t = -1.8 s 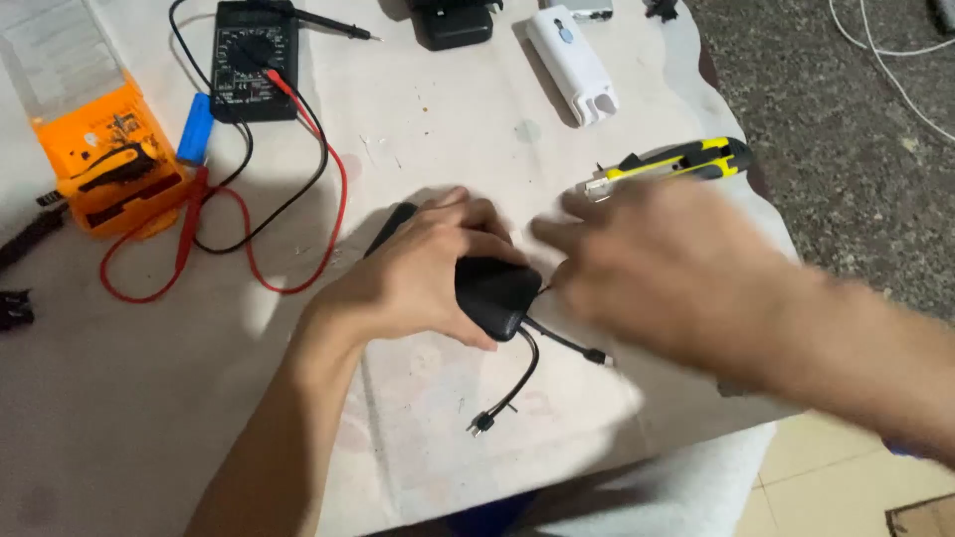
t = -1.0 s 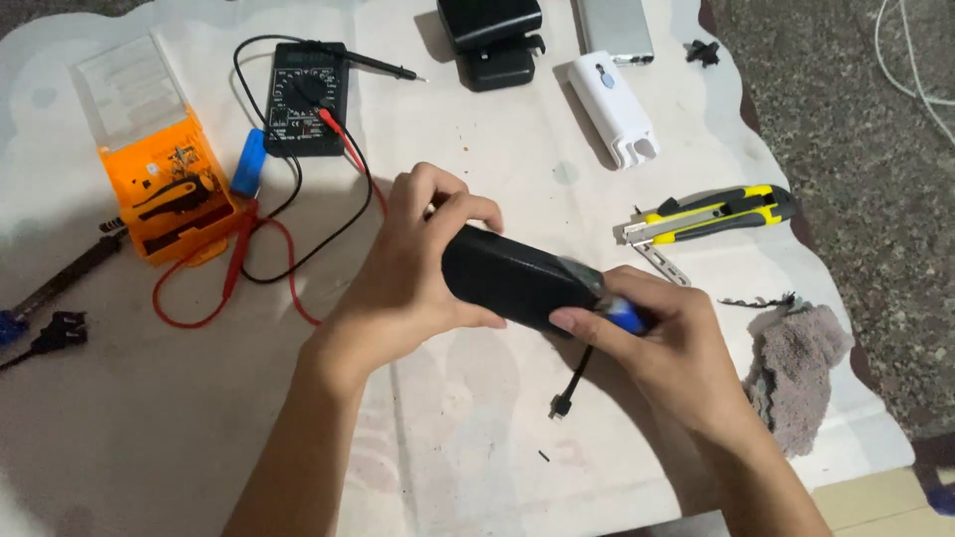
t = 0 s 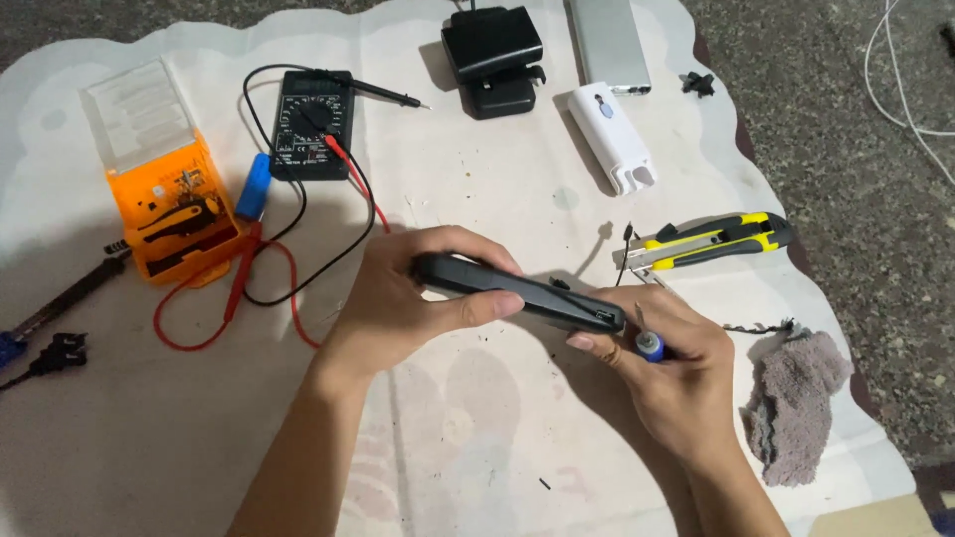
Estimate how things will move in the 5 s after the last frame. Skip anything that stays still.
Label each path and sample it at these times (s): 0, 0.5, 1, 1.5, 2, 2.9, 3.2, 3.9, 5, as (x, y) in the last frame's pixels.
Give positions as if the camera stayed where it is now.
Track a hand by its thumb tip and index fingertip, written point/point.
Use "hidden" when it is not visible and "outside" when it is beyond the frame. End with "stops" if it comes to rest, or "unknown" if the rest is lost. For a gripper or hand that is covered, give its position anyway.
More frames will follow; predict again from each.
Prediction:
black power bank with built-in cables: (519, 292) (518, 298) (514, 297) (508, 289) (497, 286) (457, 237) (493, 240) (507, 260) (500, 266)
blue-handled screwdriver: (648, 337) (633, 334) (618, 328) (595, 335) (598, 347) (642, 309) (648, 289) (651, 341) (670, 246)
left hand: (515, 302)/(510, 277) (518, 312)/(518, 284) (515, 319)/(517, 284) (509, 322)/(482, 267) (509, 317)/(469, 264) (479, 253)/(433, 203) (475, 254)/(446, 235) (512, 289)/(503, 244) (503, 293)/(501, 255)
right hand: (573, 340)/(581, 310) (573, 332)/(587, 289) (563, 333)/(579, 285) (565, 331)/(566, 286) (571, 336)/(570, 293) (614, 307)/(604, 279) (641, 281)/(613, 264) (632, 331)/(622, 317) (634, 272)/(697, 293)

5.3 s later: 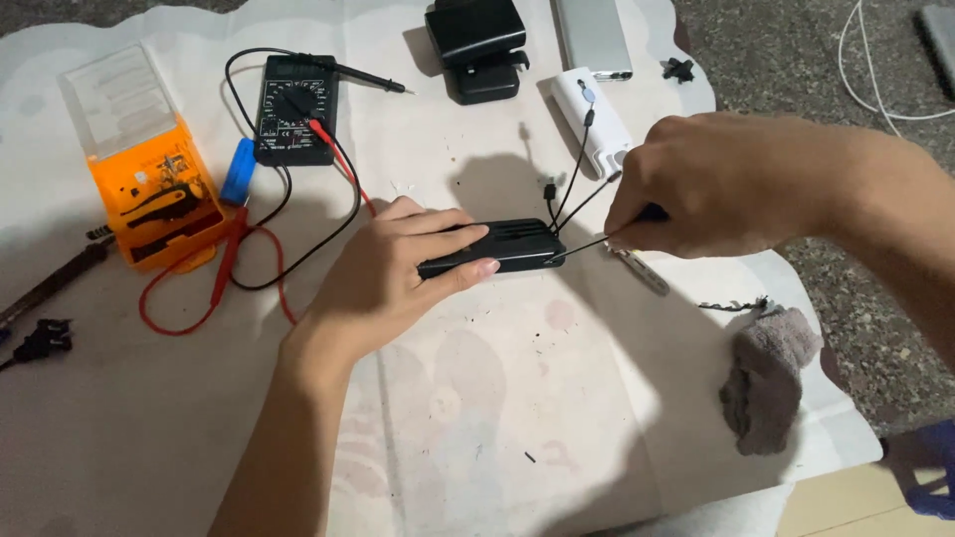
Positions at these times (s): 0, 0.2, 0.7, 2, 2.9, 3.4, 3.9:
black power bank with built-in cables: (486, 248) (490, 249) (500, 243) (498, 235) (504, 243) (516, 271) (516, 269)
blue-handled screwdriver: (645, 221) (652, 216) (640, 231) (664, 254) (687, 273) (682, 311) (680, 313)
left hand: (488, 273)/(486, 239) (492, 268)/(486, 236) (527, 279)/(498, 215) (508, 249)/(502, 211) (516, 263)/(513, 218) (537, 303)/(536, 242) (531, 295)/(535, 249)
right hand: (615, 237)/(646, 261) (617, 244)/(654, 268) (610, 244)/(666, 273) (648, 266)/(608, 212) (662, 281)/(613, 236) (629, 313)/(597, 298) (621, 310)/(591, 287)

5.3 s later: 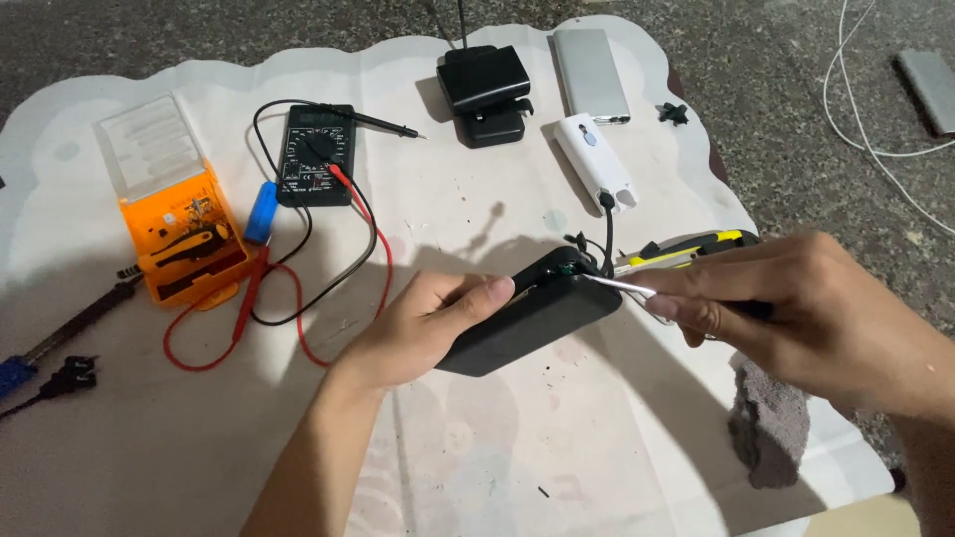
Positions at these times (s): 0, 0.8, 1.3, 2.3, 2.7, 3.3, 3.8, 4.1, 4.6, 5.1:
black power bank with built-in cables: (525, 313) (525, 311) (530, 332) (526, 343) (527, 345) (518, 327) (512, 324) (512, 321) (510, 319) (486, 310)
blue-handled screwdriver: (701, 303) (737, 295) (733, 338) (729, 366) (723, 366) (715, 342) (707, 339) (695, 335) (686, 337) (652, 272)
left hand: (507, 283)/(452, 322) (494, 282)/(516, 330) (496, 353)/(531, 308) (524, 376)/(540, 291) (535, 373)/(548, 310) (510, 353)/(537, 295) (521, 354)/(531, 298) (526, 349)/(531, 297) (523, 342)/(534, 302) (472, 248)/(519, 286)
right hand: (672, 318)/(627, 285) (687, 309)/(658, 286) (701, 352)/(671, 336) (701, 384)/(651, 349) (697, 379)/(659, 356) (686, 353)/(648, 315) (670, 340)/(648, 315) (665, 341)/(637, 310) (648, 342)/(630, 321) (620, 281)/(598, 240)

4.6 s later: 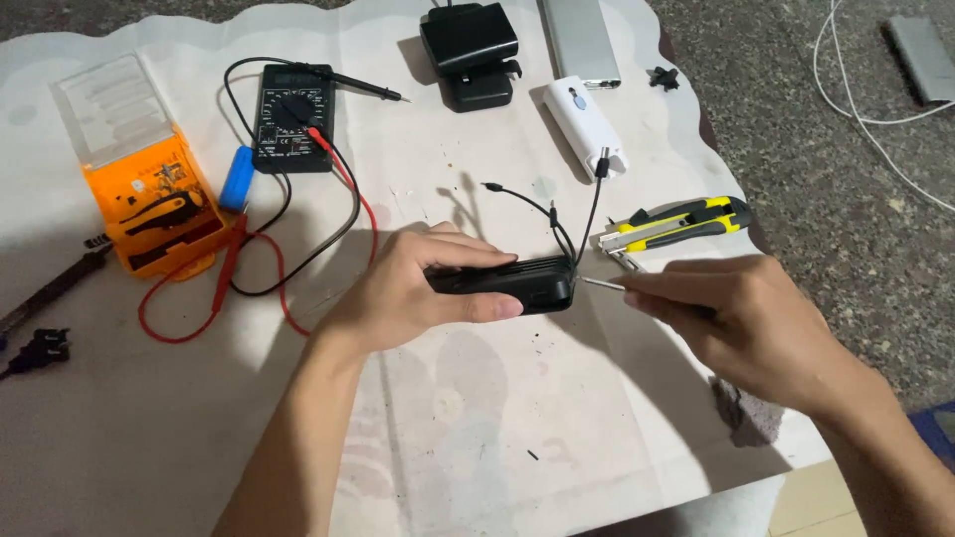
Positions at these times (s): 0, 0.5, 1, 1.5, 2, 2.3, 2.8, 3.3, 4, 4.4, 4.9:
black power bank with built-in cables: (498, 285) (473, 275) (463, 251) (452, 247) (448, 276) (449, 282) (449, 282) (450, 280) (459, 267) (448, 255) (444, 249)
blue-handled screwdriver: (675, 300) (642, 235) (558, 238) (588, 213) (605, 243) (605, 253) (610, 256) (614, 254) (608, 253) (591, 240) (584, 244)
left hand: (512, 307)/(523, 268) (459, 211)/(507, 251) (516, 290)/(470, 196) (488, 263)/(470, 209) (479, 300)/(484, 254) (482, 314)/(490, 261) (480, 315)/(485, 254) (484, 307)/(485, 242) (501, 297)/(477, 230) (488, 285)/(459, 215) (485, 277)/(451, 206)
right hand: (637, 305)/(619, 285) (609, 244)/(587, 204) (508, 202)/(495, 220) (555, 216)/(532, 211) (597, 250)/(548, 249) (597, 263)/(549, 264) (603, 265)/(556, 269) (614, 263)/(559, 266) (594, 266)/(550, 258) (565, 256)/(539, 248) (558, 249)/(532, 234)

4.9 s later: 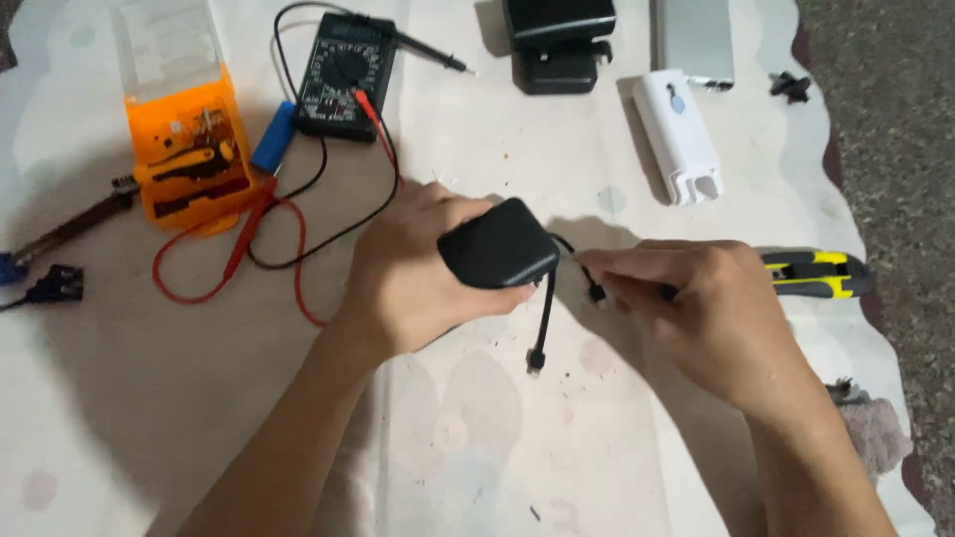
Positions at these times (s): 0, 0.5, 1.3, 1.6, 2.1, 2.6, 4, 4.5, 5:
black power bank with built-in cables: (480, 257) (468, 259) (473, 251) (478, 249) (481, 249) (484, 250) (473, 247) (473, 248) (458, 280)
blue-handled screwdriver: (649, 283) (642, 267) (642, 305) (642, 324) (631, 305) (646, 286) (613, 310) (676, 307) (611, 280)
left hand: (521, 297)/(498, 208) (516, 284)/(494, 203) (530, 268)/(486, 189) (533, 262)/(486, 193) (537, 254)/(480, 196) (532, 269)/(539, 206) (505, 243)/(521, 218) (497, 237)/(518, 217) (491, 226)/(500, 215)
right hand: (615, 282)/(588, 259) (591, 265)/(573, 249) (603, 278)/(570, 252) (588, 293)/(571, 262) (589, 288)/(573, 268) (610, 276)/(585, 259) (571, 285)/(596, 329) (580, 281)/(572, 284) (569, 280)/(563, 303)

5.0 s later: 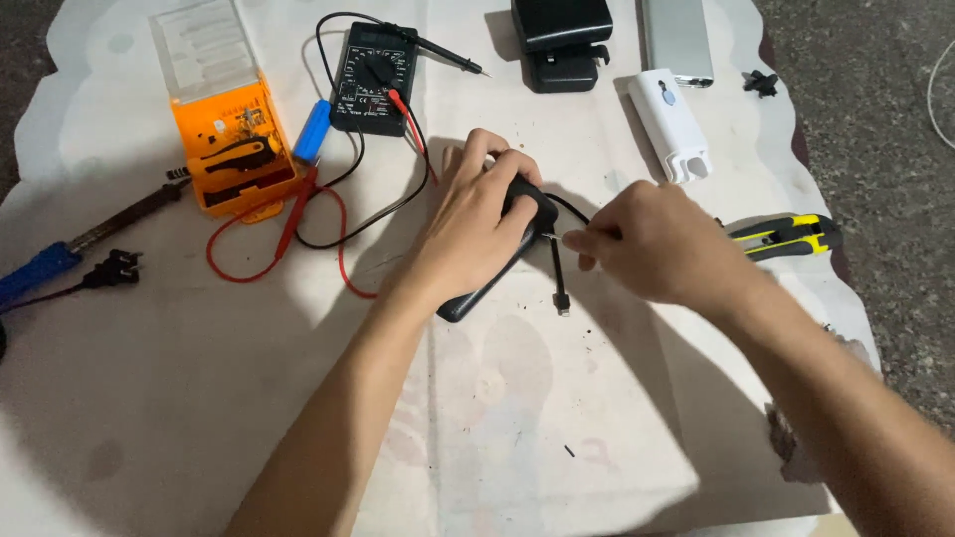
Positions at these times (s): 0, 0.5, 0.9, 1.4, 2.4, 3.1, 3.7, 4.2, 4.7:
black power bank with built-in cables: (492, 248) (491, 239) (478, 231) (478, 239) (484, 244) stops
blue-handled screwdriver: (627, 239) (613, 283) (604, 243) (665, 229) (650, 242) (635, 250) (630, 257) (633, 263) (630, 284)
left hand: (521, 199)/(528, 189) (529, 200)/(521, 178) (506, 176)/(502, 158) (512, 170)/(494, 167) (530, 176)/(506, 176) (542, 191)/(521, 190) (530, 189)/(521, 181) (533, 236)/(515, 187) (532, 227)/(507, 182)
right hand: (591, 240)/(584, 263) (573, 247)/(572, 269) (552, 217)/(543, 246) (594, 213)/(594, 227) (581, 218)/(583, 236) (566, 229)/(568, 248) (554, 241)/(560, 255) (569, 253)/(566, 254) (559, 274)/(560, 273)

